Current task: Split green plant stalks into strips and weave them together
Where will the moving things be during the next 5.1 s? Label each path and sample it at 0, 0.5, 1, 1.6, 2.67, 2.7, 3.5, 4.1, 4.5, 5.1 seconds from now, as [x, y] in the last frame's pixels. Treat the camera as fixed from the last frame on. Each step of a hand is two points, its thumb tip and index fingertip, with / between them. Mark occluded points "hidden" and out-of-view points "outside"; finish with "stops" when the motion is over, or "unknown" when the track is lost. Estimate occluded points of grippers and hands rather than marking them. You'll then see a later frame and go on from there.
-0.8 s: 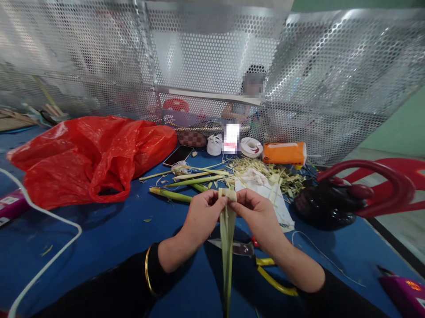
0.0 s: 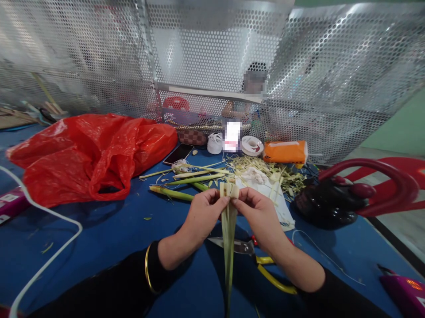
long pale green leaf strip: [228, 234] [224, 229] [223, 228] [223, 224] [225, 219] [224, 219] [223, 214] [225, 209] [225, 208] [225, 203]
left hand: [234, 196]/[232, 200] [229, 194]/[230, 197] [229, 192]/[228, 196] [228, 193]/[227, 198] [225, 190]/[222, 197] [225, 189]/[222, 196] [229, 194]/[227, 200] stops

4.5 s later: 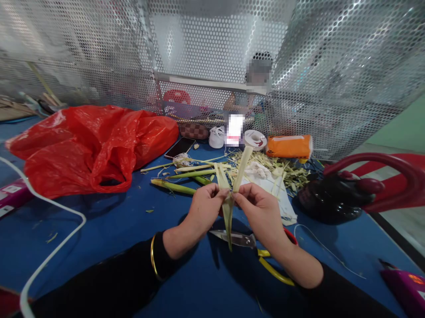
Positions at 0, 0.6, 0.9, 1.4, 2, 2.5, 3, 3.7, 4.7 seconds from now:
long pale green leaf strip: [227, 201] [227, 196] [224, 190] [218, 182] [218, 186] [242, 208] [232, 235] [236, 240] [236, 244]
thin split leaf strip: hidden hidden hidden [258, 165] [282, 163] [246, 175] stops
left hand: [231, 188]/[228, 196] [231, 188]/[228, 196] [230, 186]/[226, 194] [226, 185]/[223, 191] [222, 179]/[219, 188] [246, 209]/[241, 216] [234, 185]/[230, 192] [237, 192]/[236, 201] [235, 194]/[235, 202]
right hand: [234, 192]/[236, 196] [229, 196]/[231, 200] [234, 190]/[238, 195] [249, 185]/[250, 191] [274, 176]/[279, 181] [247, 179]/[244, 186] [229, 202]/[234, 203] [235, 192]/[237, 197] [232, 196]/[238, 198]

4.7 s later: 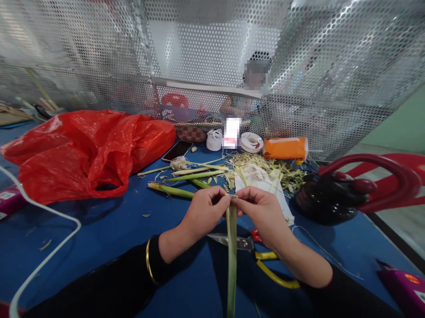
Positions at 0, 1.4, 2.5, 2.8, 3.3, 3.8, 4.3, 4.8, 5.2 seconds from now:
long pale green leaf strip: [232, 247] [234, 242] [234, 239] [230, 233] [229, 227] [229, 228] [228, 227] [229, 224] [226, 224]
left hand: [232, 197]/[231, 205] [232, 195]/[229, 202] [229, 192]/[228, 199] stops

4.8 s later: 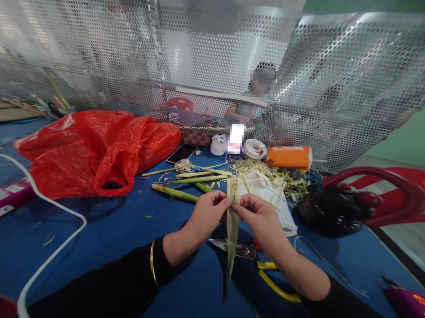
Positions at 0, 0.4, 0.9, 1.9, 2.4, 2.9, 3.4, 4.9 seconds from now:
long pale green leaf strip: [232, 230] [230, 229] [228, 225] [227, 218] [226, 217] [229, 215] [227, 214] [227, 209]
right hand: [231, 205]/[237, 210] [231, 207]/[235, 210] [229, 210]/[233, 211] [227, 210]/[231, 212] [226, 213]/[230, 215] [229, 209]/[233, 213] [227, 211]/[231, 213] [226, 212]/[230, 215]

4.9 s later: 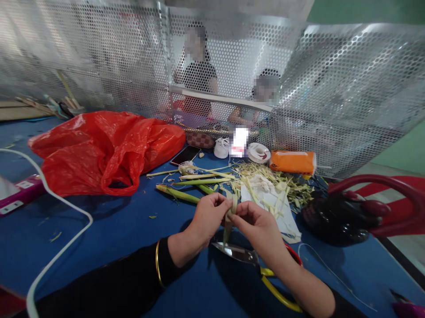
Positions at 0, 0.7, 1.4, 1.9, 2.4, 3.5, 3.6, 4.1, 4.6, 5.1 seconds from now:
long pale green leaf strip: [230, 212] [231, 205] [229, 201] [232, 197] [231, 197] [223, 191] [224, 191] [240, 196] [240, 210] [242, 237]
thin split leaf strip: hidden hidden hidden hidden hidden [311, 173] [306, 175] [293, 187] [282, 196] [282, 196]
left hand: [234, 200]/[229, 208] [235, 202]/[230, 209] [233, 201]/[228, 210] [235, 199]/[231, 211] [232, 200]/[230, 209] [226, 195]/[224, 203] [228, 195]/[224, 204] [246, 206]/[238, 214] [238, 192]/[237, 201] [250, 212]/[247, 216]
right hand: [230, 215]/[234, 218] [232, 213]/[236, 219] [233, 214]/[236, 220] [232, 213]/[238, 219] [231, 215]/[235, 218] [301, 182]/[306, 186] [298, 180]/[303, 185] [253, 192]/[250, 209] [237, 215]/[236, 212] [248, 198]/[250, 205]

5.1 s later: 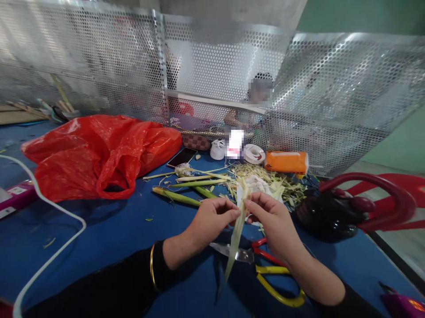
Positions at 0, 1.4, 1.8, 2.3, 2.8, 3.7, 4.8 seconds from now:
long pale green leaf strip: [236, 237] [228, 238] [226, 241] [226, 238] [228, 241] [233, 248] [232, 253]
left hand: [244, 212]/[242, 216] [240, 209]/[237, 213] [238, 212]/[237, 216] [240, 206]/[237, 212] [243, 203]/[236, 211] [244, 207]/[240, 214] [245, 209]/[234, 212]
right hand: [242, 199]/[244, 205] [234, 206]/[241, 215] [234, 208]/[238, 217] [236, 206]/[239, 214] [234, 210]/[242, 221] [236, 209]/[237, 216] [235, 212]/[238, 220]

